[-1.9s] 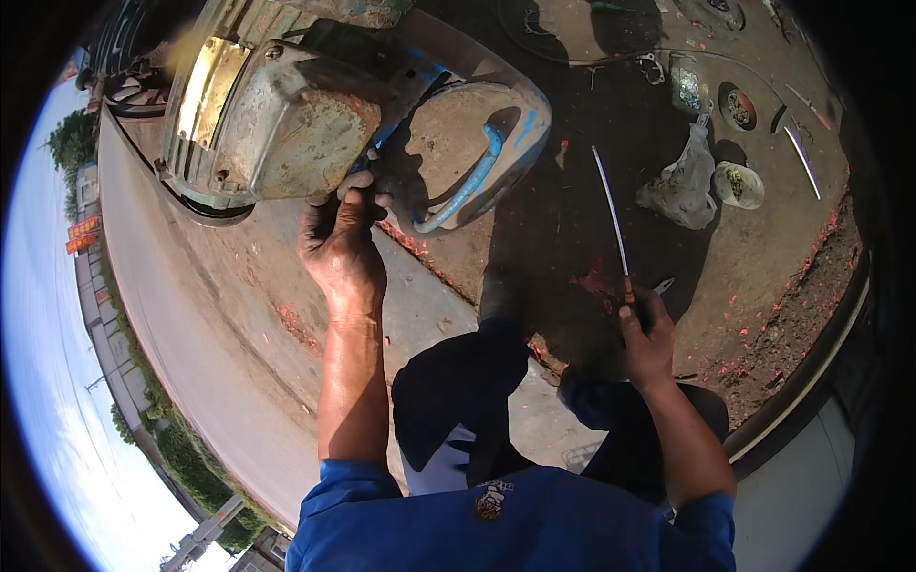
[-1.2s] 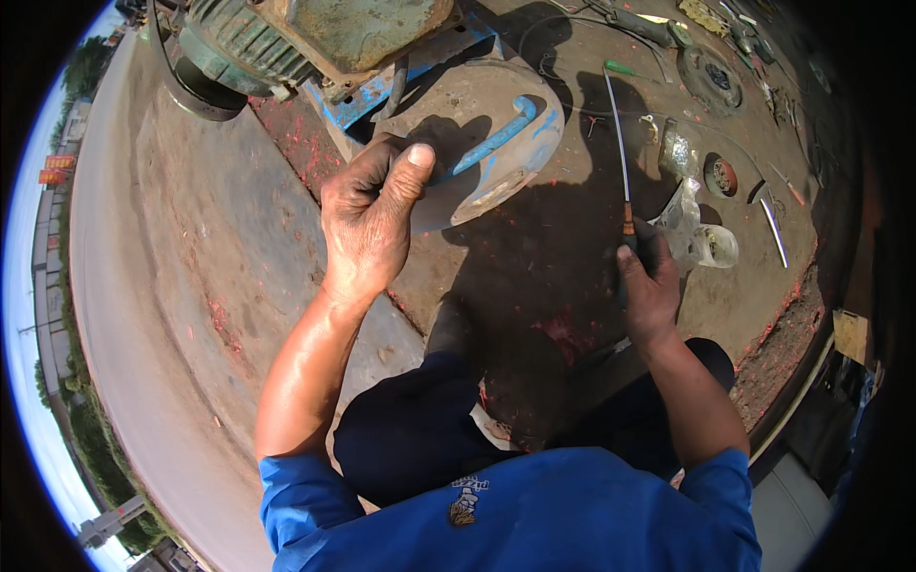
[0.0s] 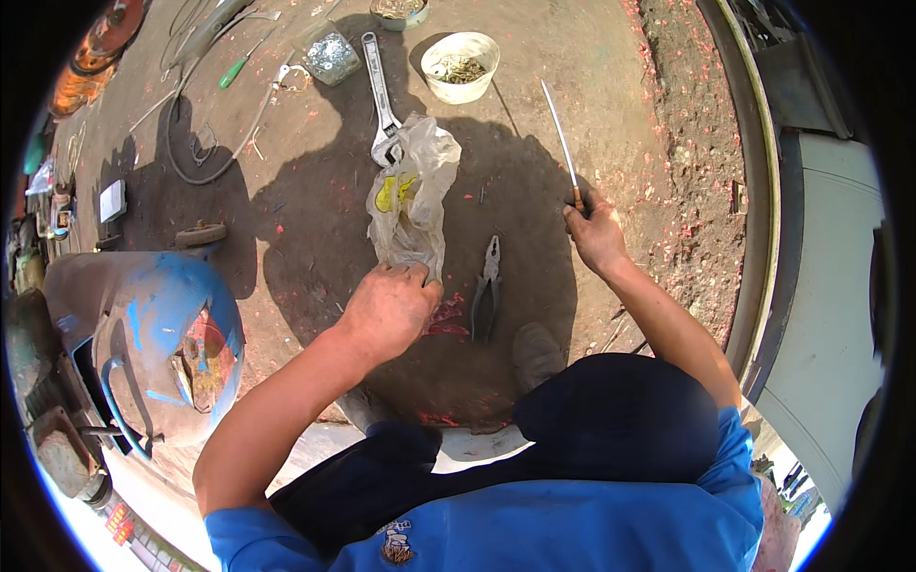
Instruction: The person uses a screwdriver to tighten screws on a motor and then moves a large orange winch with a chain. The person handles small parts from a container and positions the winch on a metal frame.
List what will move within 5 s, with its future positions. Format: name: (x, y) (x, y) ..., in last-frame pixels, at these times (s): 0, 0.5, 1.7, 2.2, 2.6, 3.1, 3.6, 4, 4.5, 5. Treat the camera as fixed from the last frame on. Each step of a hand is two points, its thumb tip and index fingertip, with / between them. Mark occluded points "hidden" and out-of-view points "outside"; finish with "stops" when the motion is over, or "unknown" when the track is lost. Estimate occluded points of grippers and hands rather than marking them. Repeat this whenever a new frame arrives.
long screwdriver with dark green and orange handle: (570, 166) (568, 111) (543, 107) (545, 108) (547, 104) (543, 104) (567, 107) (589, 106) (179, 466) (173, 498)
translucent plastic bag with yellow smiley: (411, 197) (448, 196) (466, 203) stops
white round tub of screws: (459, 67) (459, 67) (502, 127) stops
left hand: (411, 313)/(421, 300) (445, 156)/(445, 126) (504, 138)/(507, 136) (499, 136)/(499, 137) (487, 136)/(487, 133) (488, 129)/(485, 131) (522, 139)/(519, 135) (427, 266)/(418, 238) (96, 497)/(96, 478) (98, 489)/(97, 485)
right hand: (567, 209)/(571, 207) (567, 136)/(572, 132) (554, 132)/(557, 122) (555, 132)/(557, 124) (560, 127)/(560, 118) (554, 126)/(557, 116) (571, 136)/(574, 129) (590, 138)/(594, 123) outside/(229, 547) outside

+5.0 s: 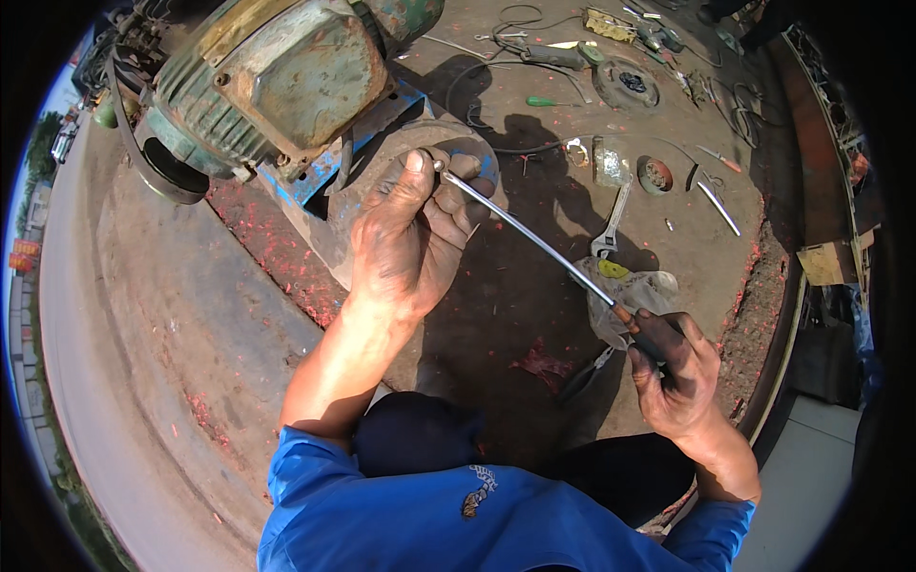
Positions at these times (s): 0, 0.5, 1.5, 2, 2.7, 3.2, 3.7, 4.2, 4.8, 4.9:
long screwdriver with dark green and orange handle: (580, 276) (677, 233) (687, 316) (678, 308) (669, 309) (684, 310) stops
translucent plastic bag with yellow smiley: (623, 297) (623, 297) (623, 297) (614, 300) (604, 312) stops
white round tub of screws: (657, 287) (657, 287) (657, 287) (657, 287) (656, 278) (671, 300) (673, 304) (669, 311) (662, 294) (663, 291)
left hand: (407, 160)/(433, 161) (412, 165)/(453, 183) (678, 279)/(677, 271) (633, 323)/(642, 314) (646, 270)/(638, 262) (661, 285)/(655, 280) (662, 312)/(666, 308) (643, 307)/(640, 304) (700, 284)/(698, 287) (700, 280)/(700, 284)
right hand: (639, 350)/(644, 320) (685, 322)/(704, 292) (674, 334)/(676, 332) (667, 329)/(669, 327) (658, 337)/(668, 332) (680, 314)/(667, 307) (675, 320)/(670, 316) (664, 323)/(661, 319) (660, 301)/(654, 307) (661, 301)/(655, 306)

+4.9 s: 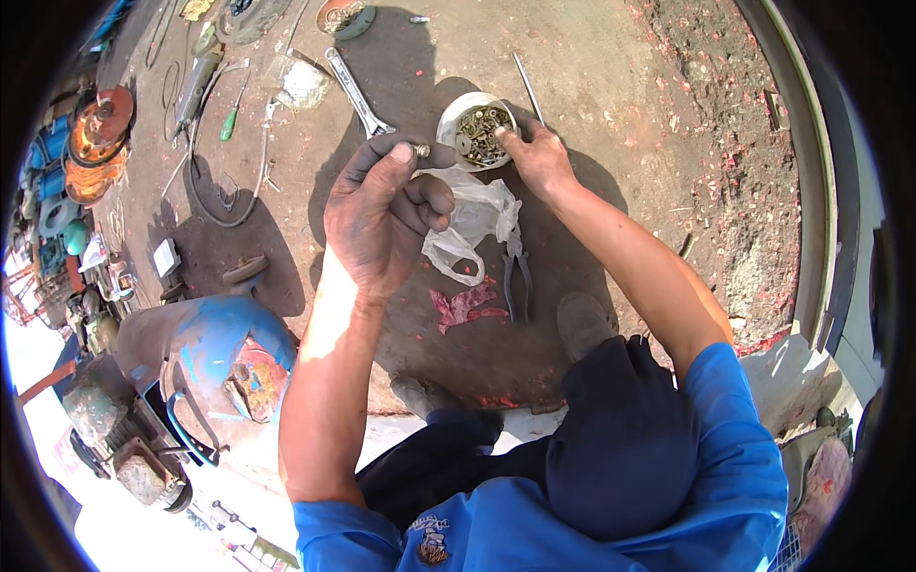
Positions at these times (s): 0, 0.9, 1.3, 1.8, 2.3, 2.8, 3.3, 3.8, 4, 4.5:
long screwdriver with dark green and orange handle: (538, 112) (434, 204) (204, 513) (210, 533) (192, 538) (166, 532) (166, 533) (162, 546) (155, 535) (154, 528)
white round tub of screws: (477, 132) (481, 164) stops
small brass screw: (421, 150) (175, 471) (172, 492) (175, 496) (164, 496) (140, 464) (140, 465) (139, 458) (149, 524) (151, 515)
left hand: (397, 150)/(416, 144) (173, 477)/(174, 469) (173, 495)/(170, 490) (174, 496)/(173, 496) (165, 497)/(163, 496) (147, 466)/(143, 464) (149, 472)/(142, 465) (149, 464)/(142, 457) (148, 464)/(140, 455) (155, 466)/(146, 454)
right hand: (499, 136)/(522, 130) (549, 264)/(550, 236) (264, 564)/outside outside outside (208, 545)/(192, 551) (214, 550)/(194, 552) (185, 567)/outside (178, 569)/outside (178, 555)/(155, 565)

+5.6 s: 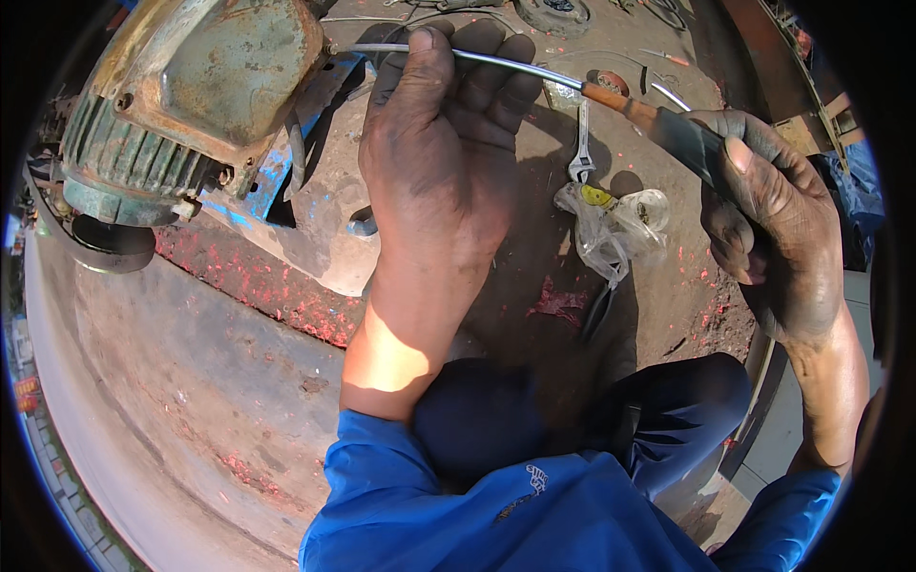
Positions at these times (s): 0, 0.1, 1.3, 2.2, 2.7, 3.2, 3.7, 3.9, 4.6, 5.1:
long screwdriver with dark green and orange handle: (572, 83) (569, 93) (584, 90) (625, 75) (597, 88) (593, 99) (596, 85) (584, 81) (613, 77) (589, 88)
small brass screw: (332, 49) (337, 52) (343, 47) outside (353, 23) (375, 27) (383, 16) (373, 44) (400, 15) (375, 27)
left hand: (413, 51)/(446, 35) (412, 54)/(446, 36) (415, 46)/(454, 35) (439, 28)/(478, 29) (406, 37)/(456, 39) (424, 35)/(465, 43) (423, 29)/(476, 30) (426, 32)/(465, 42) (438, 17)/(458, 21) (418, 17)/(442, 13)
right hand: (726, 177)/(692, 145) (705, 211)/(698, 129) (777, 221)/(760, 146) (788, 171)/(756, 177) (755, 250)/(755, 166) (771, 231)/(729, 158) (745, 228)/(757, 138) (777, 154)/(715, 150) (791, 226)/(760, 150) (764, 180)/(729, 149)

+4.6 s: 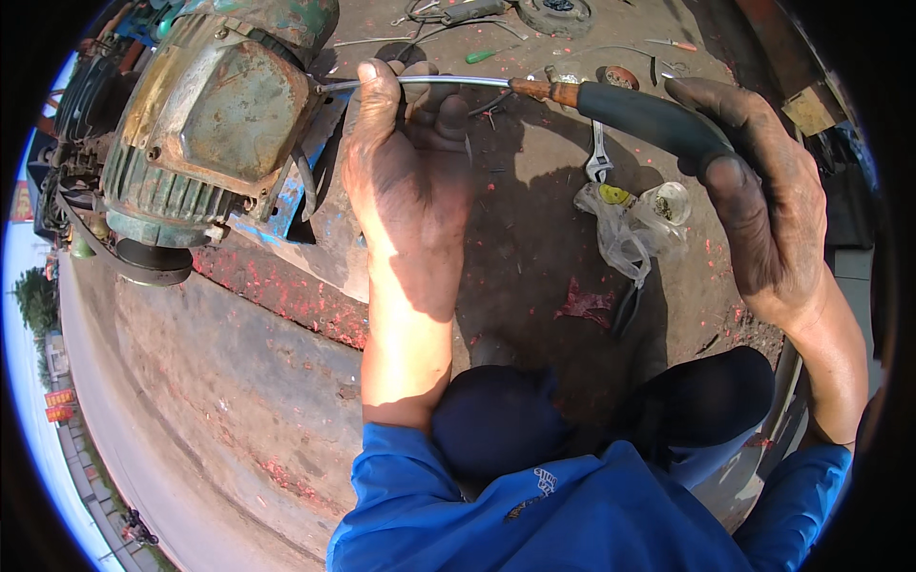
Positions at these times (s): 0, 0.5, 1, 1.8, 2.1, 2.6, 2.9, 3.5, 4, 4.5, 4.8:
long screwdriver with dark green and orange handle: (507, 83) (511, 94) (512, 108) (493, 93) (530, 94) (419, 101) (434, 96) (462, 87) (659, 194) (700, 230) (709, 222)
small brass screw: (322, 89) (322, 89) (317, 84) (309, 111) (321, 89) hidden hidden hidden hidden hidden hidden
left hand: (373, 65)/(394, 62) (363, 65)/(387, 54) (331, 108)/(340, 77) (311, 119)/(320, 85) (336, 102)/(345, 72) (361, 98)/(368, 73) (346, 100)/(350, 89) (327, 106)/(339, 79) (514, 137)/(529, 117) (543, 261)/(537, 262) (636, 214)/(634, 211)
right hand: (720, 180)/(692, 109) (696, 139)/(670, 117) (672, 192)/(632, 109) (581, 117)/(573, 81) (623, 140)/(606, 82) (722, 253)/(730, 236) (728, 277)/(737, 263) (719, 199)/(721, 190) (710, 155)/(706, 161) (703, 247)/(701, 246) (700, 236)/(701, 238)

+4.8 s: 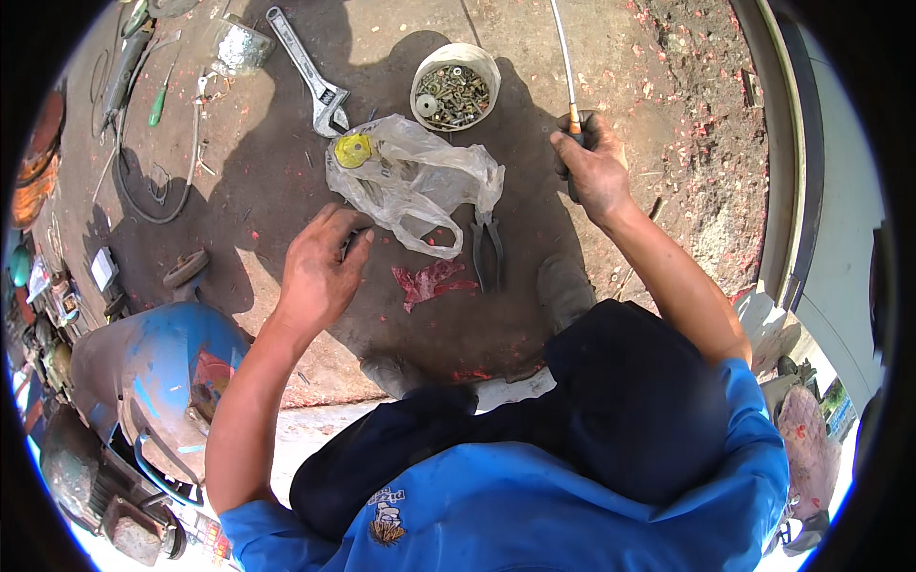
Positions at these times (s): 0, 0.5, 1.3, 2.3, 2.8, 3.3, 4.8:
long screwdriver with dark green and orange handle: (571, 89) (564, 114) (554, 99) (554, 99) (554, 99) (554, 99) hidden
translucent plastic bag with yellow smiley: (412, 176) (455, 176) (408, 171) (411, 186) stops
white round tub of screws: (455, 89) (455, 89) (455, 89) (455, 89) (455, 89) (455, 89) (557, 104)
clear square container of silver nuts: (240, 47) (240, 47) (240, 47) (267, 117) (260, 131) stops
left hand: (367, 239)/(364, 227) (465, 154)/(462, 143) (389, 231)/(378, 205) (267, 124)/(269, 120) (250, 118)/(252, 106) (421, 208)/(433, 172) (215, 496)/(220, 486)
right hand: (555, 136)/(563, 134) (551, 150)/(555, 153) (474, 219)/(458, 160) (507, 215)/(503, 191) (517, 202)/(514, 184) (502, 114)/(416, 142) (593, 161)/(604, 136)

